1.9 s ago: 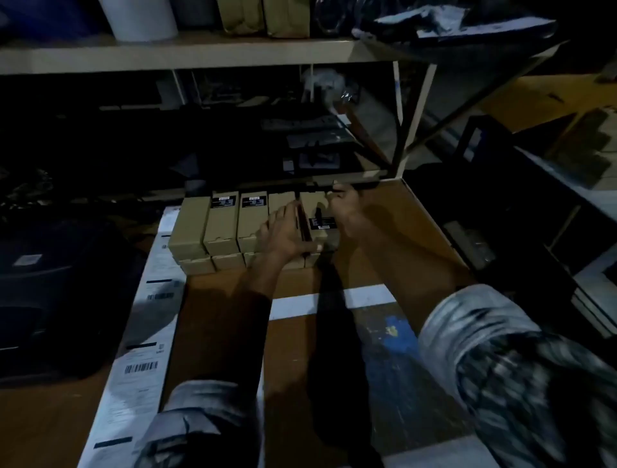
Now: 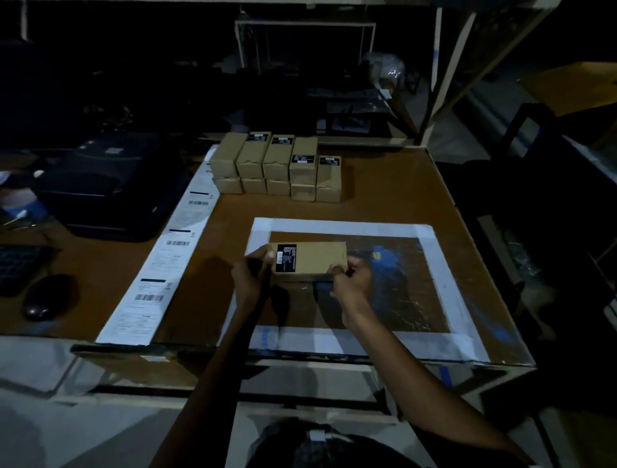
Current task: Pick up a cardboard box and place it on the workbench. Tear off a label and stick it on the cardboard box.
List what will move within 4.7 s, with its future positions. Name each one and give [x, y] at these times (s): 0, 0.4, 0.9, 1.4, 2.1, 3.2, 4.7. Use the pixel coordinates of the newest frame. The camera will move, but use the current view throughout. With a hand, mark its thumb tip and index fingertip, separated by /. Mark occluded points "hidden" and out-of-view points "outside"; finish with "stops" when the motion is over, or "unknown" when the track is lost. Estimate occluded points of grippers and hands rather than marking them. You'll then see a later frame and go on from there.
small cardboard box with black sticker: [308, 260] [307, 265] [297, 264] stops
white barcode shipping label: [143, 307] [143, 307] [143, 307] [152, 308] [178, 289] [179, 289] [157, 290]
long strip of shipping labels: [172, 253] [172, 253] [172, 253] [172, 253] [184, 233] [169, 237] [176, 241]
left hand: [273, 251]/[270, 273] [269, 254]/[280, 258] [170, 260]/[171, 256] [147, 279]/[146, 278] [144, 241]/[150, 239] [143, 245]/[145, 230] [145, 259]/[147, 254]
right hand: [333, 265]/[342, 258] [332, 270]/[348, 259] [202, 274]/[201, 270] [157, 279]/[156, 286] [193, 264]/[189, 264] [148, 257]/[148, 244] [166, 262]/[163, 260]

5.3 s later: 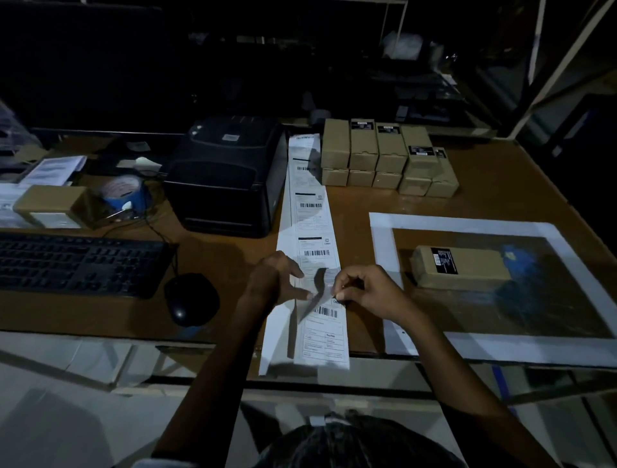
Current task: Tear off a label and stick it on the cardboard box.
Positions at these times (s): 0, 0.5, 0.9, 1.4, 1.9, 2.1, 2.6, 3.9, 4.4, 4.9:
white barcode shipping label: [323, 328] [335, 308] [410, 309] [436, 317] [516, 316] [528, 312] [507, 258] [483, 266] stops
left hand: [308, 296]/[298, 277] [304, 284]/[313, 274] [302, 295]/[314, 282] [408, 257]/[411, 271] [512, 288]/[504, 282] [522, 274]/[508, 269] [497, 217]/[482, 226] [487, 233]/[476, 235] stops
right hand: [338, 294]/[335, 293] [367, 277]/[369, 278] [457, 249]/[463, 248] [448, 270]/[452, 270] [536, 263]/[535, 229] [596, 245]/[612, 217] [517, 281]/[503, 279] [497, 280]/[482, 289] [501, 282]/[488, 291] [496, 284]/[487, 288]

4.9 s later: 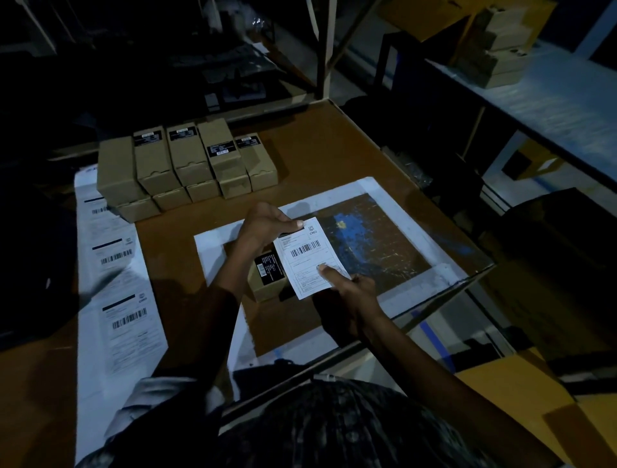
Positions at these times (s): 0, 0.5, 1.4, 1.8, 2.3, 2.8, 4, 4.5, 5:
white barcode shipping label: [309, 258] [308, 258] [307, 260] [308, 261] [308, 264] [307, 263] [299, 262] [296, 254] [299, 256]
left hand: [303, 224]/[296, 227] [303, 226]/[294, 228] [302, 229]/[292, 228] [302, 230]/[294, 229] [299, 235]/[292, 235] [290, 245]/[265, 218] [254, 244]/[255, 240] stops
right hand: [318, 273]/[317, 277] [317, 272]/[320, 276] [317, 272]/[320, 277] [319, 275]/[321, 277] [317, 274]/[318, 279] [317, 269]/[324, 283] [309, 251]/[318, 223] [280, 262]/[286, 232] [277, 279]/[278, 247]

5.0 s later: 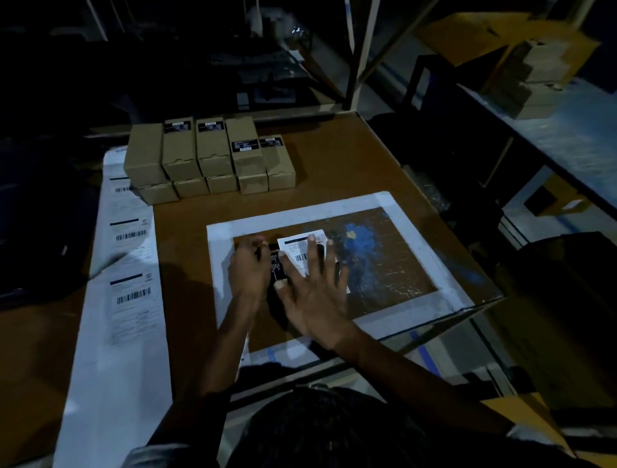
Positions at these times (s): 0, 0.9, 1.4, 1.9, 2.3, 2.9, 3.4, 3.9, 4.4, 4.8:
small cardboard box with black sticker: [289, 262] [297, 262] [297, 267] [291, 268] [290, 269] [298, 267] [296, 268] [289, 249] stops
white barcode shipping label: [305, 259] [313, 271] [314, 274] [314, 276] [314, 272] [314, 270] [311, 269] [299, 224] [299, 221] [300, 235]
left hand: [262, 243]/[264, 237] [294, 244]/[295, 238] [286, 246]/[286, 247] [284, 244]/[284, 252] [282, 242]/[281, 253] [288, 262]/[286, 247] [276, 288]/[268, 240] [273, 242]/[276, 215] [287, 258]/[290, 225] [288, 257]/[294, 231]
right hand: [280, 278]/[286, 247] [308, 242]/[304, 240] [294, 246]/[291, 252] [292, 252]/[290, 253] [300, 244]/[297, 244] [337, 277]/[328, 241] [333, 278]/[323, 246] [317, 238]/[318, 225] [316, 257]/[309, 230] [314, 259]/[305, 230]

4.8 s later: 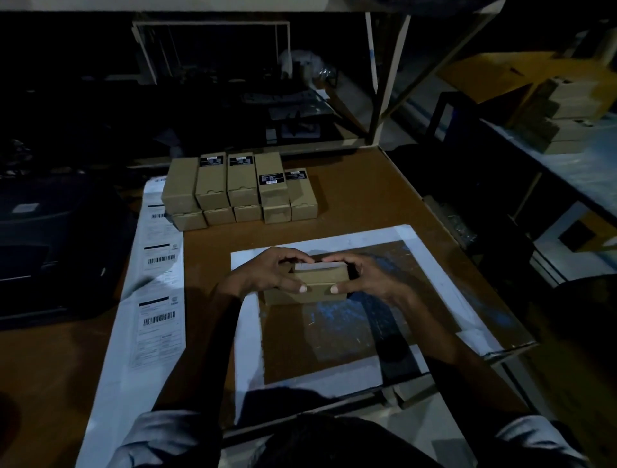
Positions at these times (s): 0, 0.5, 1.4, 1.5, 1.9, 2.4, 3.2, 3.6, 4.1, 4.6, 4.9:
small cardboard box with black sticker: [307, 284] [306, 283] [301, 278] [299, 277] [300, 276] [303, 274] [307, 276] [306, 274] [307, 274] [305, 273] [299, 274]
left hand: [307, 288]/[314, 262] [304, 290]/[315, 263] [302, 292]/[292, 261] [304, 291]/[291, 258] [305, 292]/[289, 255] [307, 293]/[291, 257] [313, 284]/[294, 252] [312, 283]/[295, 253] [314, 279]/[295, 251] [309, 287]/[285, 251] [308, 289]/[287, 251]
right hand: [333, 291]/[325, 261] [332, 291]/[324, 264] [309, 295]/[328, 256] [295, 292]/[310, 259] [303, 280]/[316, 254] [312, 289]/[318, 260] [344, 279]/[347, 265] [339, 272]/[341, 270] [336, 271]/[338, 267] [319, 270]/[327, 246] [301, 281]/[303, 256]

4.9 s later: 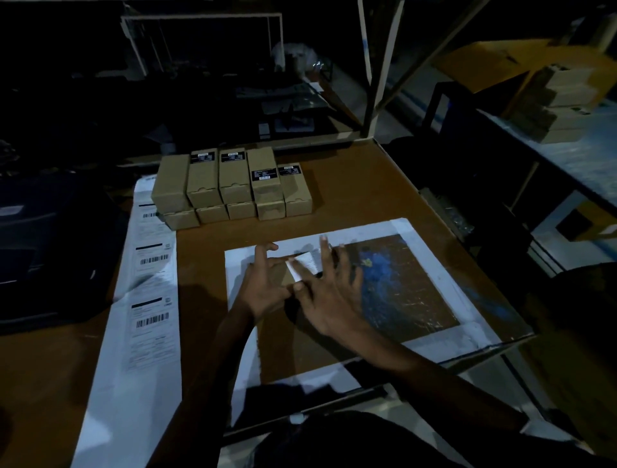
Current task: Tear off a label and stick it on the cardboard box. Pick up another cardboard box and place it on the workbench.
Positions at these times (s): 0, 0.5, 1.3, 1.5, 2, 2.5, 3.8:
small cardboard box with black sticker: [294, 271] [299, 272] [346, 286] [391, 274] [419, 271] stops
white barcode shipping label: [306, 265] [312, 267] [357, 293] [400, 282] [427, 279] [431, 276] [431, 276]
small cardboard box with black sticker: [295, 189] [295, 189] [295, 189] [295, 189] [295, 189] [295, 189] [304, 202]
left hand: [303, 287]/[280, 248] [306, 292]/[283, 246] [334, 315]/[304, 245] [380, 298]/[347, 237] [400, 280]/[381, 245] [313, 247]/[310, 236] [301, 221]/[291, 247]
right hand: [295, 279]/[297, 253] [332, 254]/[330, 244] [360, 320]/[391, 288] [397, 307]/[436, 292] [418, 308]/[457, 285] [350, 241]/[349, 239] [309, 176]/[309, 176]

